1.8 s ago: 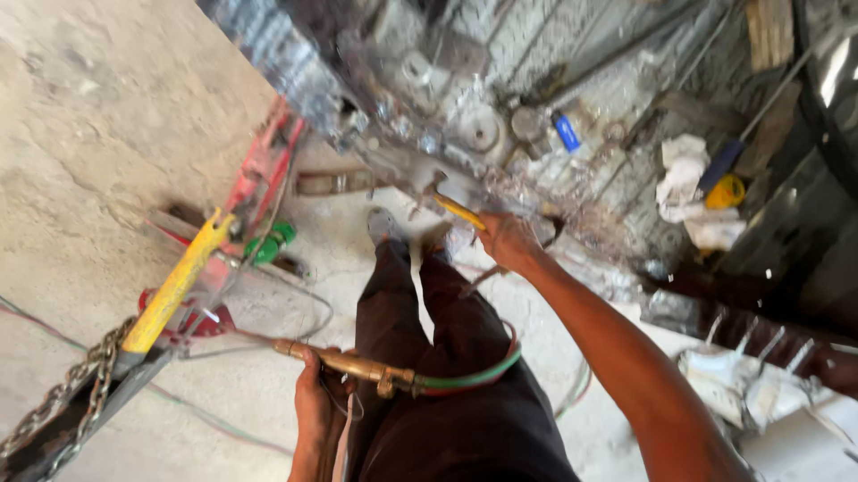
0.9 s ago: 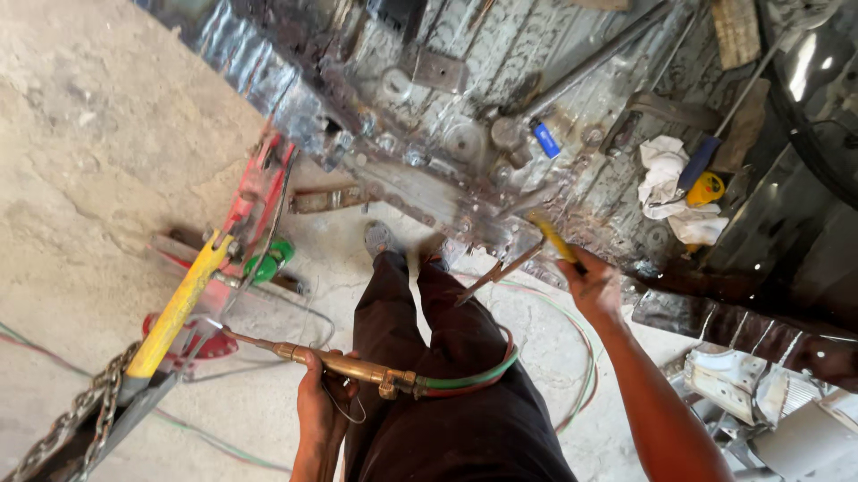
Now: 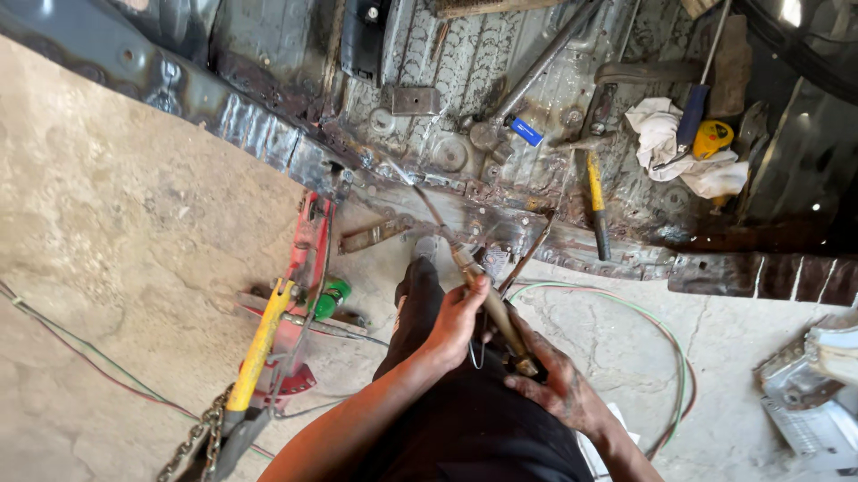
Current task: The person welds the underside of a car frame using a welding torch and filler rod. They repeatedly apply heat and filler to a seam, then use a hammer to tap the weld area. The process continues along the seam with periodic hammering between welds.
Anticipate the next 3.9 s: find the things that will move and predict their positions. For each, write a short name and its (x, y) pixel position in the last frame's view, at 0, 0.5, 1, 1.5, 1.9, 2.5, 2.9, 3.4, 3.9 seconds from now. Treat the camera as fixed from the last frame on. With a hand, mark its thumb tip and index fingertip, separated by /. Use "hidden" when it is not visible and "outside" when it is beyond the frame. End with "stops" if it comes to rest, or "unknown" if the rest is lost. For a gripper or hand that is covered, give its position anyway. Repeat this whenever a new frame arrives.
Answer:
brass gas welding torch: (480, 284) (535, 290) (481, 265) (485, 256) (493, 265) (494, 276) (492, 277) (493, 269) (502, 265)
thin bent filler wire: (477, 348) (405, 306) (403, 241) (388, 243) (397, 248) (410, 246) (409, 243) stops
left hand: (481, 278)/(492, 300) (415, 260)/(426, 261) (399, 252)/(404, 264) (388, 256)/(392, 271) (395, 264)/(401, 273) (406, 261)/(410, 271) (404, 260)/(407, 272) (403, 255)/(408, 266) (400, 254)/(405, 262)
right hand: (506, 382)/(518, 314) (524, 390)/(552, 344) (486, 350)/(501, 302) (493, 320)/(507, 277) (499, 336)/(516, 292) (494, 344)/(512, 302) (490, 344)/(509, 302) (498, 334)/(515, 294) (510, 328)/(525, 290)

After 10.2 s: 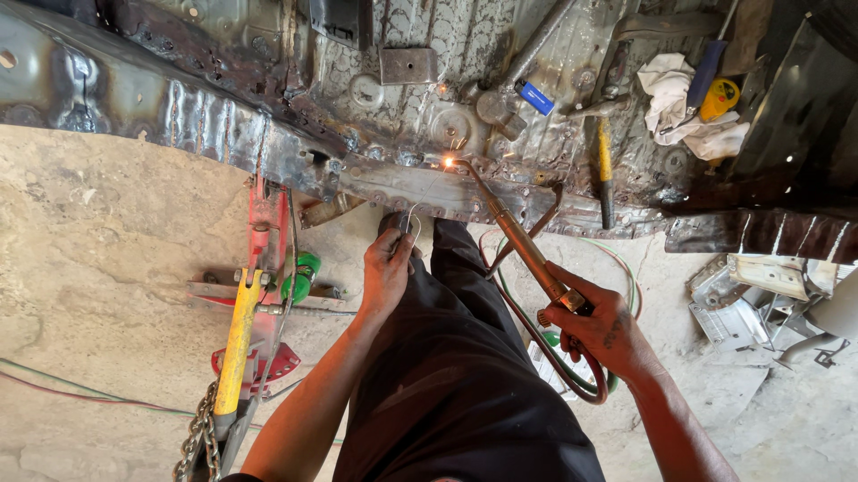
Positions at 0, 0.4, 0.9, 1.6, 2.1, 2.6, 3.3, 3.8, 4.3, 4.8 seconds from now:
right hand: (546, 312)/(549, 267) (546, 313)/(551, 268) (546, 313)/(550, 269) (546, 314)/(549, 269) (547, 312)/(550, 268) (548, 311)/(551, 267) (546, 312)/(550, 268) (547, 311)/(550, 268) (556, 297)/(551, 267) (558, 294)/(551, 266)

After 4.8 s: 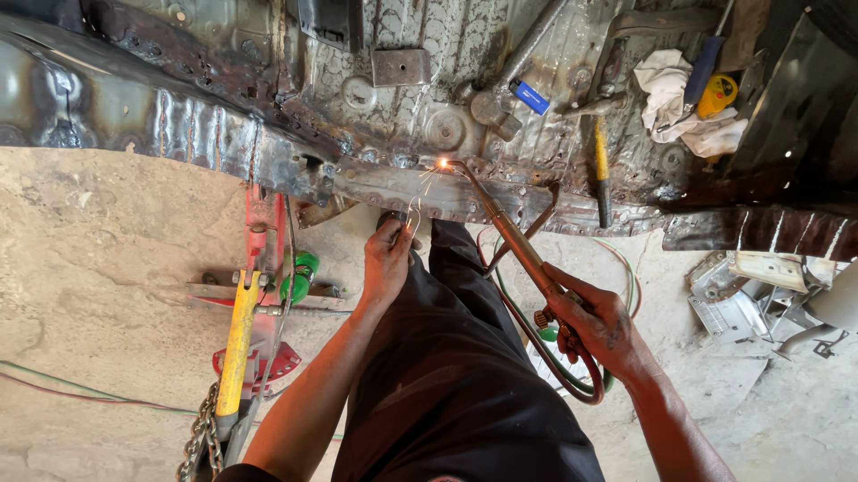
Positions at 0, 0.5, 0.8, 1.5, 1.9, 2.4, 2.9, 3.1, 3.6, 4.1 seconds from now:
right hand: (555, 295)/(548, 267) (555, 296)/(550, 267) (554, 296)/(549, 266) (543, 313)/(548, 268) stops

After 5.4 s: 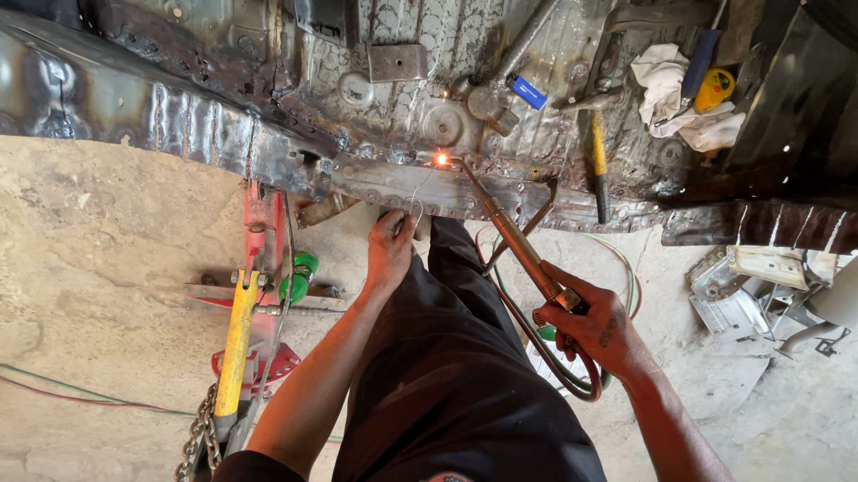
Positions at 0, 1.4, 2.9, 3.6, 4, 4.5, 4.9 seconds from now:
right hand: (542, 310)/(547, 267) (552, 295)/(545, 267) stops

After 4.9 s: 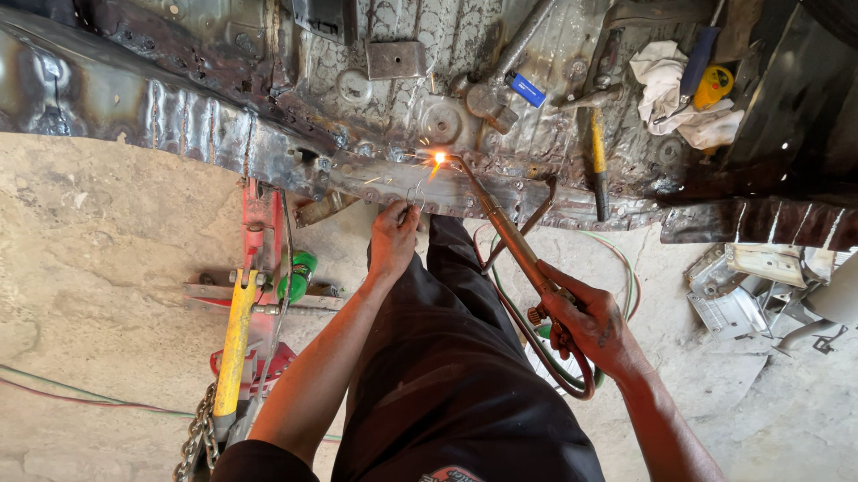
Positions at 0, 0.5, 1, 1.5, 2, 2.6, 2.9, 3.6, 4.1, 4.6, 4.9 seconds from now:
brass gas welding torch: (517, 245) (517, 245) (518, 245) (517, 245) (518, 246) (518, 246) (517, 245) (516, 246) (488, 275) (393, 310) (370, 333)
thin bent filler wire: (416, 195) (416, 194) (417, 194) (418, 194) (418, 193) (419, 193) (419, 192) (419, 192) (429, 311) (389, 352) (375, 374)
left hand: (417, 208)/(417, 221) (418, 207)/(417, 221) (419, 207)/(418, 220) (420, 205)/(420, 218) (420, 205)/(422, 217) (422, 203)/(423, 216) (423, 202)/(424, 214) (423, 202)/(424, 212) (433, 255)/(436, 261) (361, 289)/(389, 294) (339, 317)/(372, 319)
right hand: (549, 294)/(542, 266) (549, 294)/(543, 265) (549, 295)/(543, 267) (548, 296)/(543, 267) (547, 296)/(542, 267) (548, 295)/(543, 266) (547, 297)/(542, 266) (546, 297)/(540, 267) (549, 351)/(534, 313) (527, 255)/(528, 223) (573, 183)/(600, 144)

